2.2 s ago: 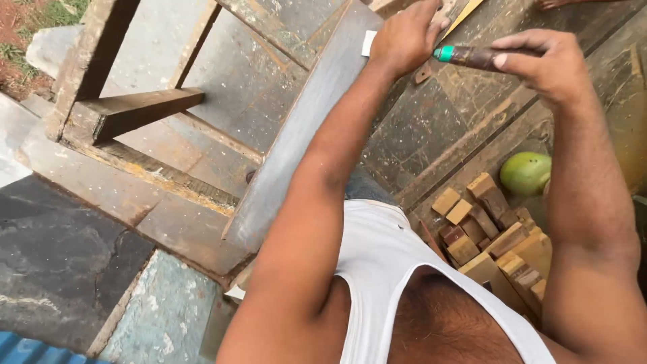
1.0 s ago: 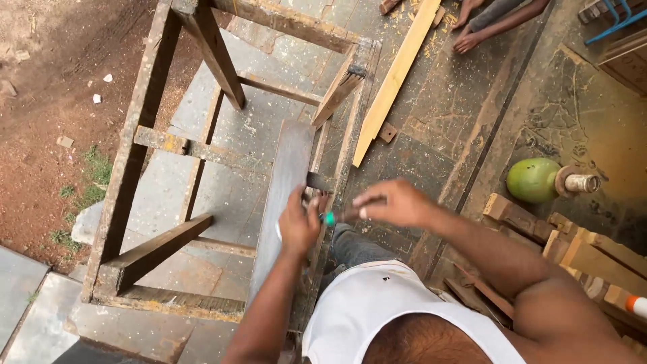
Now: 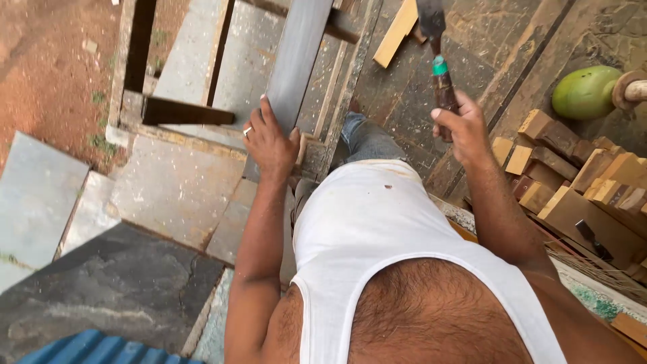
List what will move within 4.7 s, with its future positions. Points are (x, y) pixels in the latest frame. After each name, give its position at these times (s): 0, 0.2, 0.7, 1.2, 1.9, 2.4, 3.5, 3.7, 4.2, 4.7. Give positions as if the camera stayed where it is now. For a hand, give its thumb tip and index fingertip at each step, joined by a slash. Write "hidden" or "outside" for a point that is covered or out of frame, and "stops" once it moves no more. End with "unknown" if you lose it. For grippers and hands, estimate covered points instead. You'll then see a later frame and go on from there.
wide chisel with dark wooden handle and green band: (440, 66) (450, 91) (382, 107) (342, 135) (388, 32) (348, 138) (361, 86) (322, 174) (341, 74) (284, 174)
left hand: (298, 134)/(262, 100) (302, 135)/(271, 98) (335, 141)/(317, 118) (342, 114)/(340, 100) (379, 21)/(373, 24) (330, 123)/(329, 116) (349, 70)/(347, 70) (305, 155)/(303, 149) (328, 57)/(324, 52) (281, 157)/(276, 147)
right hand: (433, 118)/(437, 104) (442, 134)/(445, 122) (401, 143)/(400, 120) (385, 154)/(373, 129) (427, 32)/(422, 18) (387, 138)/(377, 126) (397, 94)/(392, 81) (360, 171)/(350, 162) (376, 80)/(370, 65) (315, 168)/(307, 154)

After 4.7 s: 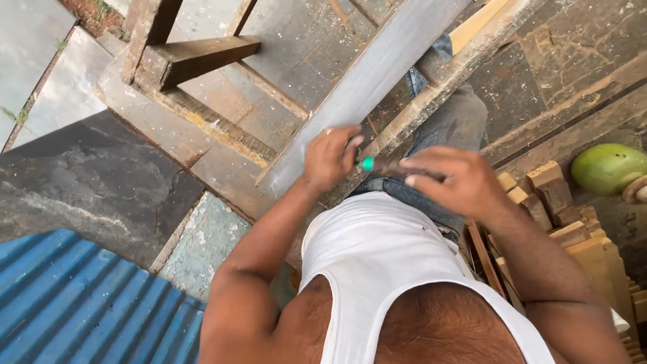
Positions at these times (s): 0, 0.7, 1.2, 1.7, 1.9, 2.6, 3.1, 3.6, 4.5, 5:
wide chisel with dark wooden handle and green band: (367, 164) (366, 171) (412, 140) (509, 51) (398, 142) (391, 131) (497, 42) (384, 160) (471, 48) (384, 152)
left hand: (363, 139)/(363, 126) (362, 144)/(360, 135) (409, 117)/(408, 99) (502, 25)/(500, 9) (393, 116)/(392, 101) (386, 104)/(384, 88) (488, 15)/(482, 9) (370, 128)/(375, 105) (461, 23)/outside (371, 123)/(373, 98)
right hand: (415, 181)/(411, 161) (417, 182)/(413, 165) (459, 160)/(456, 141) (551, 80)/(554, 64) (445, 156)/(443, 139) (441, 144)/(437, 127) (541, 69)/(545, 48) (424, 172)/(422, 153) (506, 77)/(505, 65) (419, 171)/(415, 159)

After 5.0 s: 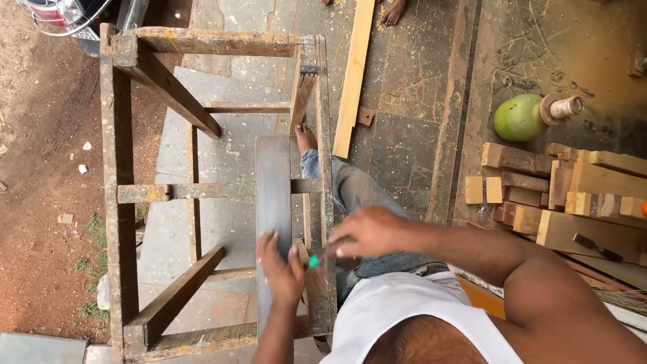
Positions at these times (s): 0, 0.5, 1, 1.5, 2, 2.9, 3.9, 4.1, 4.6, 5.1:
wide chisel with dark wooden handle and green band: (313, 261) (320, 304) (294, 204) (282, 258) (284, 319) (325, 219) (487, 205) (530, 201) (597, 175) (515, 200)
left hand: (294, 249)/(279, 235) (302, 284)/(281, 269) (283, 193)/(262, 174) (266, 241)/(243, 227) (267, 293)/(244, 282) (270, 287)/(261, 282) (408, 226)/(413, 217) (466, 210)/(464, 192) (467, 176)/(464, 173) (495, 171)/(487, 163)
right hand: (342, 255)/(337, 247) (351, 294)/(342, 275) (325, 203)/(319, 190) (308, 250)/(304, 240) (312, 302)/(307, 289) (338, 245)/(339, 221) (484, 226)/(484, 213) (520, 213)/(518, 201) (589, 183)/(585, 176) (495, 206)/(495, 194)

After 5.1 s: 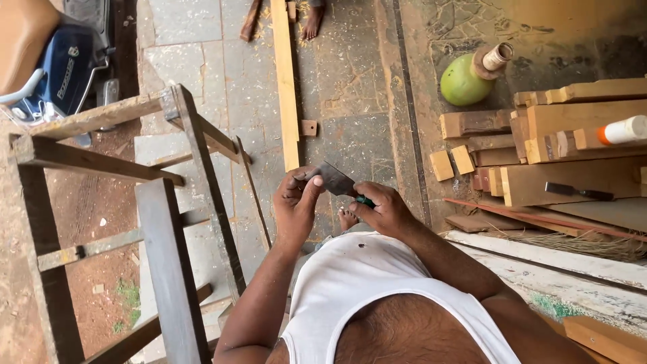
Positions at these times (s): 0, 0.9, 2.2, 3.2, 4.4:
wide chisel with dark wooden handle and green band: (360, 197) (365, 206) (372, 207) (377, 193) (341, 189)
left hand: (318, 179)/(318, 171) (323, 190)/(324, 182) (328, 191)/(325, 183) (315, 196)/(317, 189) (328, 204)/(310, 175)
right hand: (349, 205)/(352, 193) (357, 215)/(360, 201) (362, 216)/(363, 201) (370, 202)/(366, 196) (339, 185)/(337, 174)

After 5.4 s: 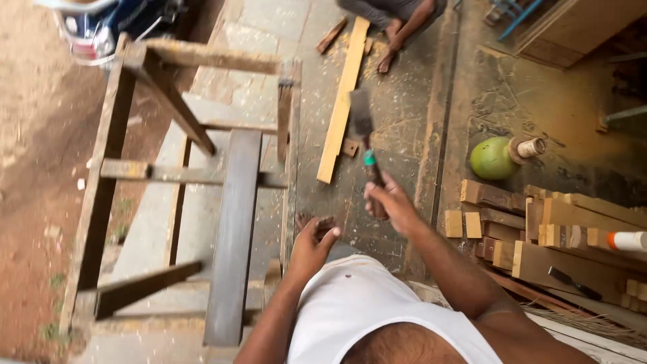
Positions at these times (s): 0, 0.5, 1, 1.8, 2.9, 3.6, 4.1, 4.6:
wide chisel with dark wooden handle and green band: (369, 158) (313, 217) (312, 217) (308, 218) (329, 187) (331, 183) (332, 183) (318, 293)
left hand: (339, 230)/(333, 218) (338, 229)/(333, 217) (345, 223)/(340, 211) (320, 188)/(315, 183) (312, 179)/(309, 168) (313, 167)/(308, 158) (314, 171)/(307, 165) (299, 269)/(292, 263)
right hand: (368, 188)/(368, 172) (336, 239)/(328, 220) (337, 240)/(331, 223) (345, 224)/(339, 211) (360, 182)/(352, 176) (359, 172)/(352, 165) (359, 180)/(353, 176) (353, 270)/(341, 265)

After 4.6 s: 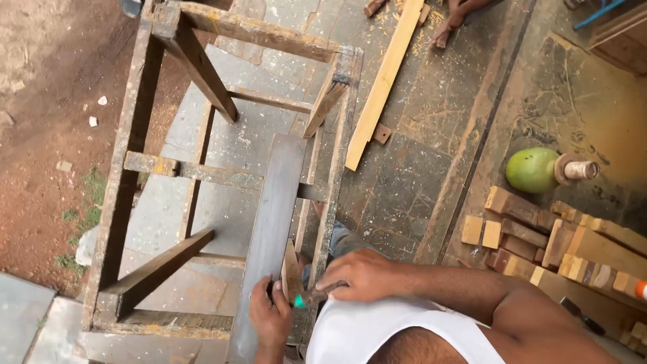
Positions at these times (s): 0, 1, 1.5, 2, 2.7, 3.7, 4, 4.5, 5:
wide chisel with dark wooden handle and green band: (299, 300) (294, 157) (282, 216) (264, 334) (266, 317) (317, 152) (283, 317) (311, 232) (320, 195)
left hand: (281, 269)/(273, 261) (286, 143)/(280, 135) (267, 197)/(259, 192) (256, 303)/(249, 299) (258, 285)/(250, 278) (304, 138)/(294, 127) (272, 289)/(263, 281) (295, 215)/(285, 203) (307, 179)/(301, 166)
right hand: (339, 286)/(326, 277) (319, 160)/(311, 150) (310, 215)/(303, 203) (297, 315)/(288, 303) (301, 304)/(292, 292) (343, 152)/(338, 141) (317, 304)/(306, 292) (341, 230)/(334, 221) (352, 202)/(343, 190)

